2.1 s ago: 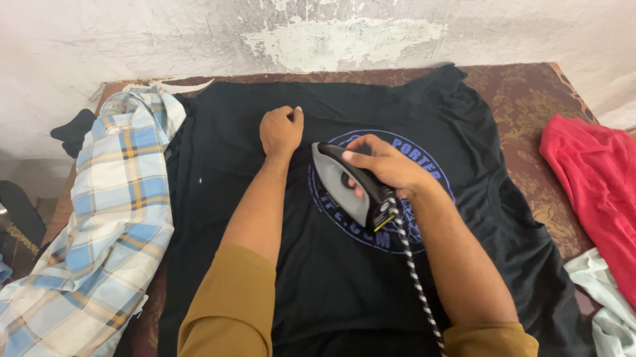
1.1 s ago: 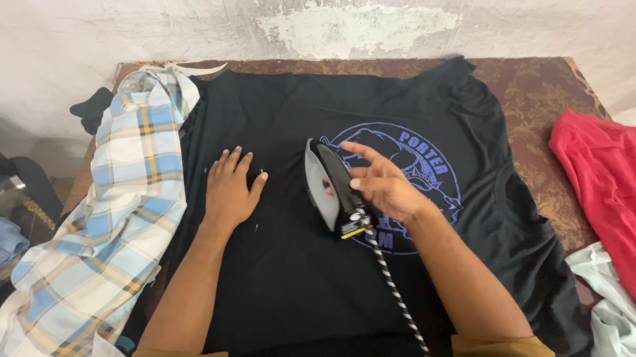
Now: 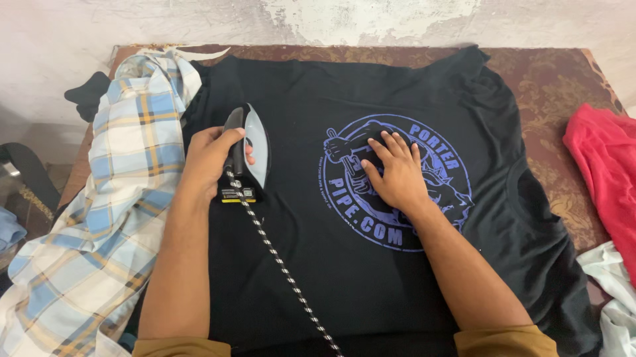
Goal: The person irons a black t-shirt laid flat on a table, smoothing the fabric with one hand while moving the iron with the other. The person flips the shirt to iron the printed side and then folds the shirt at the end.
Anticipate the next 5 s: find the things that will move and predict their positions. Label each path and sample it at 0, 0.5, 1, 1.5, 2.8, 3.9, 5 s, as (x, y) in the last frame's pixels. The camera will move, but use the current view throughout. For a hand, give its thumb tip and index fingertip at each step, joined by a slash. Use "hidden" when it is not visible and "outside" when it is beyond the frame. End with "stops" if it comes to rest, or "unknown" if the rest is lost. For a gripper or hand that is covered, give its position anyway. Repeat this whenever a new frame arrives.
gray and black clothes iron: (243, 154) (244, 161) (243, 158) (269, 163) (318, 133) (267, 115) (365, 152)
black t-shirt with blue print: (348, 206) (348, 206) (348, 206) (357, 213) (384, 217) stops
left hand: (240, 131)/(245, 138) (242, 135)/(245, 143) (239, 132)/(245, 143) (267, 138)/(268, 146) (322, 102)/(322, 117) (256, 84)/(263, 97) (307, 118)/(304, 113)
right hand: (366, 163)/(373, 139) (365, 164)/(372, 140) (364, 164)/(373, 137) (374, 174)/(392, 142) (397, 181)/(416, 148) (396, 184)/(417, 150) (478, 139)/(495, 120)

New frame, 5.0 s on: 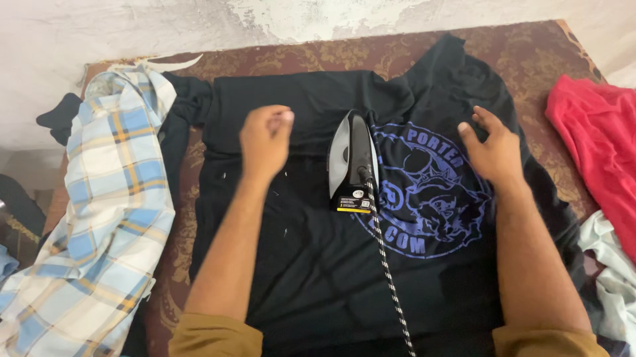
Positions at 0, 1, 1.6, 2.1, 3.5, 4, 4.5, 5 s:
gray and black clothes iron: (353, 164) (353, 164) (353, 164) (354, 139) (364, 171) (367, 157) (384, 250) (371, 221)
black t-shirt with blue print: (373, 218) (363, 193) (363, 204) stops
left hand: (288, 114)/(284, 110) (267, 63)/(241, 46) (282, 72)/(275, 70) (286, 78)/(278, 67) (295, 82)/(285, 73) (287, 162)/(261, 134) (268, 167)/(254, 141) (269, 166)/(254, 140)
right hand: (462, 125)/(478, 105) (422, 50)/(461, 37) (426, 40)/(426, 48) (357, 119)/(341, 84) (362, 157)/(343, 135) (373, 135)/(371, 120) (415, 269)/(363, 240) (364, 231)/(330, 191)

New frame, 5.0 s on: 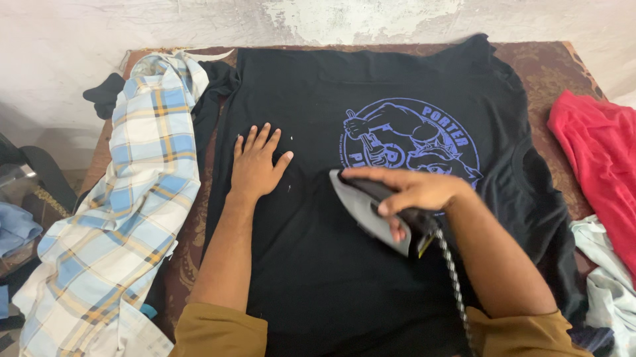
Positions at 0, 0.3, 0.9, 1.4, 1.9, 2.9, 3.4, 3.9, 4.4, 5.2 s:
gray and black clothes iron: (383, 211) (361, 264) (349, 274) (344, 217) (329, 264) (332, 219) (335, 227) (364, 204) (428, 221) (507, 227)
left hand: (289, 154)/(276, 130) (288, 154)/(275, 131) (282, 153)/(276, 132) (243, 146)/(241, 131) (239, 145)/(237, 130) (238, 144)/(237, 130) (283, 144)/(268, 124) (334, 166)/(331, 145) (346, 185)/(332, 145) (346, 187)/(332, 146)
right hand: (379, 209)/(347, 174) (376, 274)/(320, 252) (359, 282)/(313, 271) (334, 202)/(326, 180) (329, 270)/(303, 248) (319, 209)/(312, 174) (324, 212)/(317, 179) (359, 182)/(356, 154) (434, 198)/(430, 170) (539, 202)/(557, 180)

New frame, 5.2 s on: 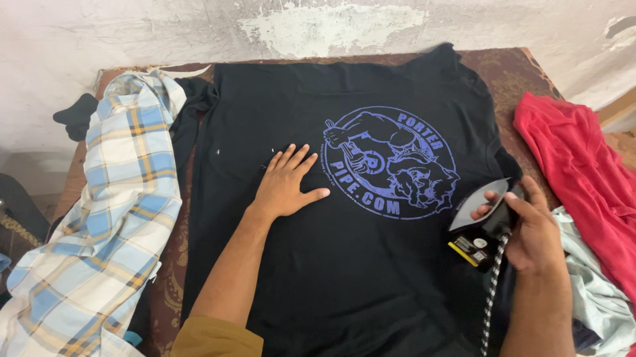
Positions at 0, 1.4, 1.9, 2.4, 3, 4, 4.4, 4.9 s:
gray and black clothes iron: (483, 223) (415, 275) (383, 274) (337, 260) (344, 258) (390, 192) (386, 192) (390, 181)
left hand: (328, 194)/(313, 155) (327, 194)/(312, 155) (325, 194)/(311, 154) (325, 194)/(312, 154) (314, 176)/(312, 154) (318, 184)/(311, 156) (324, 194)/(310, 156) (324, 194)/(311, 156)
right hand: (509, 198)/(524, 176) (431, 278)/(401, 237) (417, 295)/(364, 273) (363, 272)/(315, 252) (360, 266)/(315, 238) (387, 184)/(372, 156) (383, 182)/(371, 156) (388, 167)/(386, 144)

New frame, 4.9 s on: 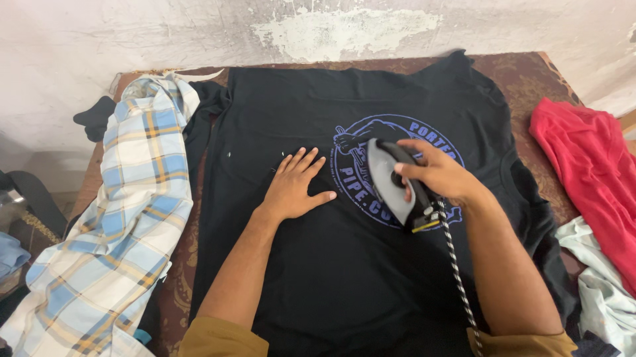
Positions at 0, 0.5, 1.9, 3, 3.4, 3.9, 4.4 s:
gray and black clothes iron: (401, 184) (412, 191) (436, 183) (436, 183) (427, 157) (490, 218) (502, 232)
black t-shirt with blue print: (356, 208) (356, 208) (359, 200) (353, 168) stops
left hand: (334, 196)/(321, 159) (333, 196)/(321, 158) (306, 155)/(291, 126) (298, 108)/(300, 96) (374, 189)/(366, 154) (361, 198)/(360, 156) (480, 325)/(487, 292)
right hand: (399, 170)/(397, 147) (412, 178)/(407, 157) (444, 143)/(455, 120) (461, 93)/(450, 94) (435, 150)/(428, 120) (521, 218)/(502, 184) (545, 219)/(513, 199)

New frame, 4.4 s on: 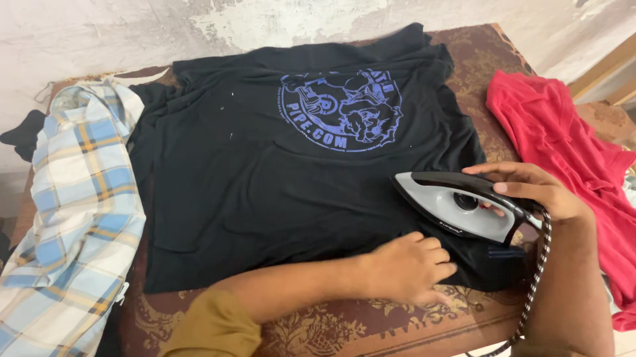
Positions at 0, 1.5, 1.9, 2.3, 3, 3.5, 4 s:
gray and black clothes iron: (462, 206) (507, 252) (502, 200) (519, 177) (503, 184) (512, 176) (512, 176)
black t-shirt with blue print: (310, 161) (310, 161) (313, 160) (306, 158) (274, 150) (271, 144) (268, 149)
left hand: (444, 303)/(449, 269) (442, 307)/(445, 301) (449, 299)/(453, 279) (377, 203)/(375, 205) (247, 112)/(240, 110) (307, 155)/(295, 129) (356, 161)/(344, 86)
right hand: (495, 189)/(465, 174) (543, 239)/(519, 232) (534, 186)/(512, 171) (548, 165)/(548, 151) (466, 173)/(468, 143) (387, 113)/(383, 110) (430, 140)/(411, 125)

